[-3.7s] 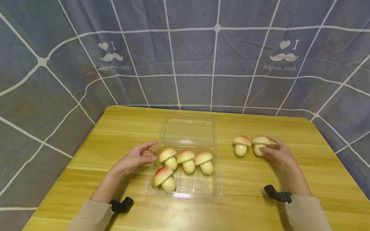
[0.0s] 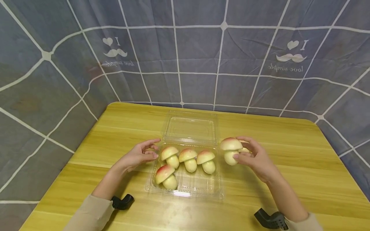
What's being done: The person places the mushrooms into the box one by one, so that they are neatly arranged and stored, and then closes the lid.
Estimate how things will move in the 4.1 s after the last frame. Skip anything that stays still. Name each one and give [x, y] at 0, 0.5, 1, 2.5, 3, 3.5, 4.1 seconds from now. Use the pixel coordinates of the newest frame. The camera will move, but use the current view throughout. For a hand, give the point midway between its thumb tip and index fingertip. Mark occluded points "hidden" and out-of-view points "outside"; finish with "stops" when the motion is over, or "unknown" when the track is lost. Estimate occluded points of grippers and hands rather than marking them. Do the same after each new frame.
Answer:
cream toy mushroom with red-tinged cap: [231, 150] [220, 156] [206, 160] [190, 172] [187, 175] stops
right hand: [233, 149] [221, 153] [207, 158] [189, 170] [185, 174] [184, 174] [183, 176]

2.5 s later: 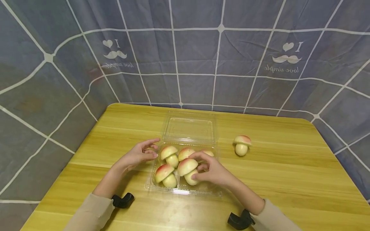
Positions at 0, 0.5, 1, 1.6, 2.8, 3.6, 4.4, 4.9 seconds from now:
right hand: [188, 169] [184, 173] [184, 173] [183, 175] [183, 175] [188, 173] [207, 158] [222, 151]

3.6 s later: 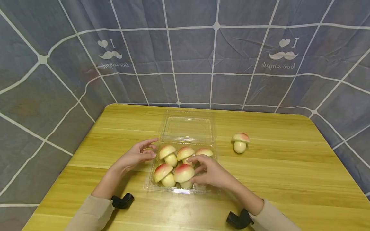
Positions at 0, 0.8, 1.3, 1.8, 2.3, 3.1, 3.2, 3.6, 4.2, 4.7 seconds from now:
right hand: [186, 172] [206, 156] [221, 149] [239, 143] [246, 142] [244, 141] [243, 141] [241, 140] stops

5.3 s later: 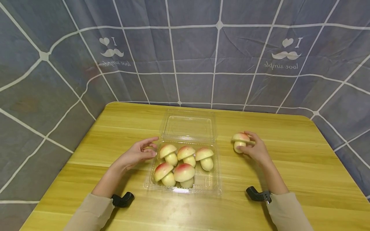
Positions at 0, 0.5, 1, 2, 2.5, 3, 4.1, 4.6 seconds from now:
cream toy mushroom with red-tinged cap: [241, 142] [240, 141] [239, 141] [236, 143] [233, 144] [227, 146] [216, 155] [212, 157]
right hand: [240, 139] [240, 138] [240, 138] [237, 140] [233, 142] [226, 145] [215, 154] [212, 157]

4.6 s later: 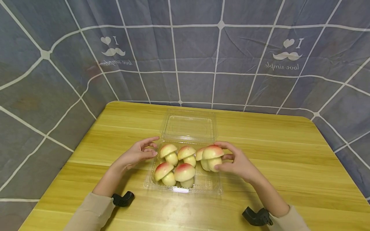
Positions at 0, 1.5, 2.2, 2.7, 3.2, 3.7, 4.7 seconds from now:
cream toy mushroom with red-tinged cap: [213, 157] [206, 170] stops
right hand: [212, 157] [203, 171] stops

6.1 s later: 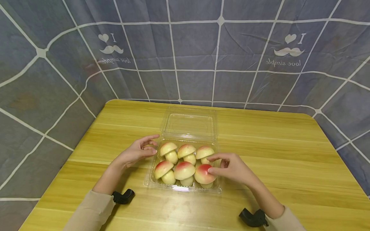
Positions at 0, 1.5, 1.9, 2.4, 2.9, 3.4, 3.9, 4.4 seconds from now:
clear plastic box's hinged lid: [189, 124] [189, 124] [191, 126] [192, 124] [192, 120] [192, 117] stops
left hand: [155, 144] [159, 125] [160, 125] [160, 123] [159, 123] [159, 120] [156, 115] [154, 112]
right hand: [206, 167] [218, 129] [218, 128] [219, 125] [220, 124] [221, 123] [222, 121] [224, 117]

